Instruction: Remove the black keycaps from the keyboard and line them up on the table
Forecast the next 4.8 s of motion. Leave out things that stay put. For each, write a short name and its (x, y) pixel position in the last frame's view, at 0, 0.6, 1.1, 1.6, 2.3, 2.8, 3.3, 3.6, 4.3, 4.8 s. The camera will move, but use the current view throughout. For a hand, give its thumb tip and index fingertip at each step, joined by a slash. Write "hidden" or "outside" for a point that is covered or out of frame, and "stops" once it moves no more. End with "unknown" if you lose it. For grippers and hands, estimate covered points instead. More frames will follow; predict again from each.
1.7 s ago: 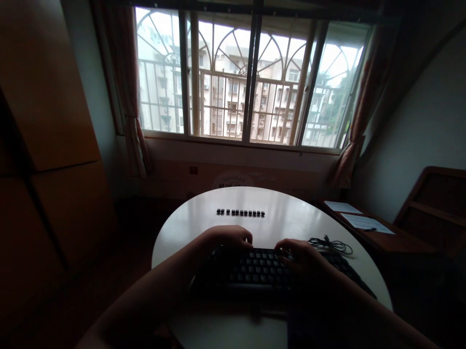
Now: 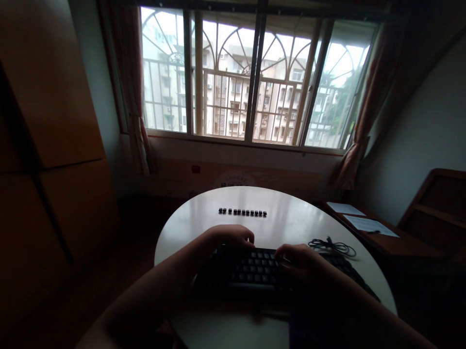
right hand: (282, 267)/(277, 262) (283, 268)/(278, 264) (283, 268)/(278, 265) (283, 269)/(278, 265) (283, 268)/(278, 265) (284, 266)/(277, 261) (286, 255)/(283, 248) (286, 255)/(282, 248) (287, 250)/(284, 246) (286, 248)/(283, 242)

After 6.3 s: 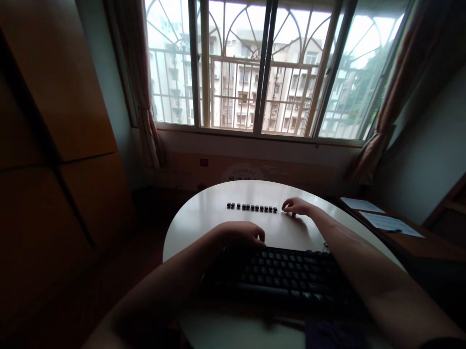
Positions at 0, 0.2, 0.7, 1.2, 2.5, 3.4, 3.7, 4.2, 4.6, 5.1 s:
wire keycap puller: (293, 212) (294, 211) (300, 206) (308, 199) (323, 237) (330, 241) (316, 257) (299, 256) (296, 254) (296, 249)
black keycap: hidden hidden hidden hidden hidden (311, 241) (293, 242) (286, 248) (283, 248) (283, 245)
left hand: (265, 249)/(263, 248) (265, 249)/(264, 248) (265, 249)/(264, 247) (265, 248)/(264, 248) (265, 247)/(263, 246) (264, 247)/(263, 247) (270, 252)/(272, 248) (282, 256)/(286, 252) (286, 255)/(285, 254) (280, 252)/(284, 252)
right hand: (282, 213)/(283, 211) (279, 213)/(279, 211) (280, 214)/(278, 210) (310, 178)/(299, 197) (316, 238)/(317, 245) (322, 237)/(320, 243) (311, 264)/(307, 263) (308, 273)/(303, 270) (305, 269)/(297, 267) (308, 263)/(301, 262)

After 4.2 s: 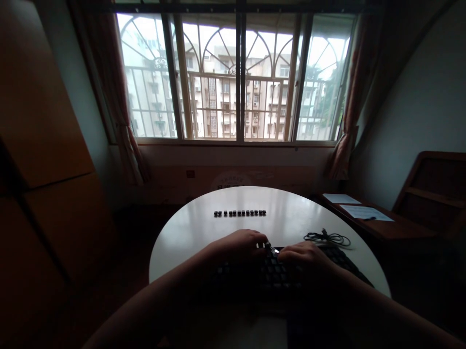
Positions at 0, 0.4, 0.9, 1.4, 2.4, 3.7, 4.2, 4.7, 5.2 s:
left hand: (264, 254)/(269, 250) (268, 253)/(267, 252) (262, 252)/(267, 251) (266, 254)/(270, 252) (269, 266)/(277, 262) stops
right hand: (287, 266)/(282, 264) (285, 263)/(278, 262) (287, 257)/(281, 257) (293, 251)/(278, 249) (281, 263)/(274, 257) (280, 265)/(273, 259) (281, 261)/(274, 259) stops

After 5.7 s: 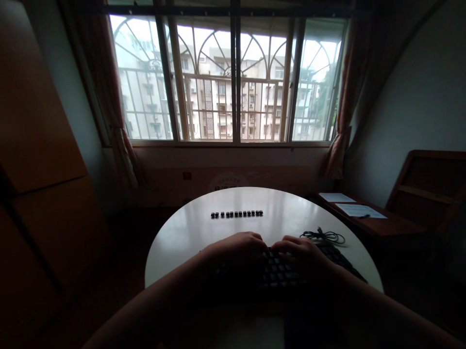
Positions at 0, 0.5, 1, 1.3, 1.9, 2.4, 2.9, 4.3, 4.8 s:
wire keycap puller: hidden hidden (279, 219) (276, 214) hidden hidden (283, 199) (302, 234) (300, 235)
black keycap: hidden (280, 243) (273, 216) (269, 212) (265, 213) stops
left hand: (265, 261)/(270, 259) (248, 233)/(251, 231) (244, 235)/(237, 245) (247, 237)/(238, 252) (247, 237)/(242, 251) (247, 238)/(242, 250) (246, 239)/(242, 250) (241, 244)/(242, 247) (241, 244)/(242, 246)
right hand: (281, 254)/(274, 251) (286, 247)/(281, 246) (276, 221)/(273, 220) (269, 215)/(267, 214) (266, 217)/(264, 214) (267, 217)/(265, 212) (275, 191)/(268, 192) (297, 226)/(298, 233) (293, 236)/(299, 242)

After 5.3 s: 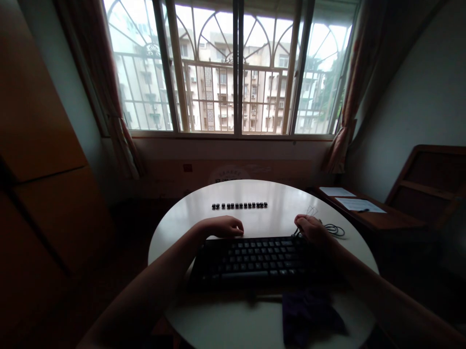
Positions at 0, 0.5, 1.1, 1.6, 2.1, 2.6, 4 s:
wire keycap puller: (303, 225) (304, 230) (274, 245) (288, 239) hidden hidden hidden
black keycap: hidden (283, 229) (265, 240) (262, 235) hidden hidden hidden
left hand: (241, 234)/(242, 237) (241, 235)/(242, 237) (264, 249)/(264, 246) (263, 243)/(261, 243) (266, 249)/(263, 249) (266, 256)/(271, 253) (264, 252)/(267, 250)
right hand: (298, 220)/(301, 227) (295, 228)/(296, 235) (281, 255)/(277, 257) (285, 242)/(283, 246) (281, 246)/(269, 245) (276, 253)/(267, 249) (277, 248)/(270, 245)

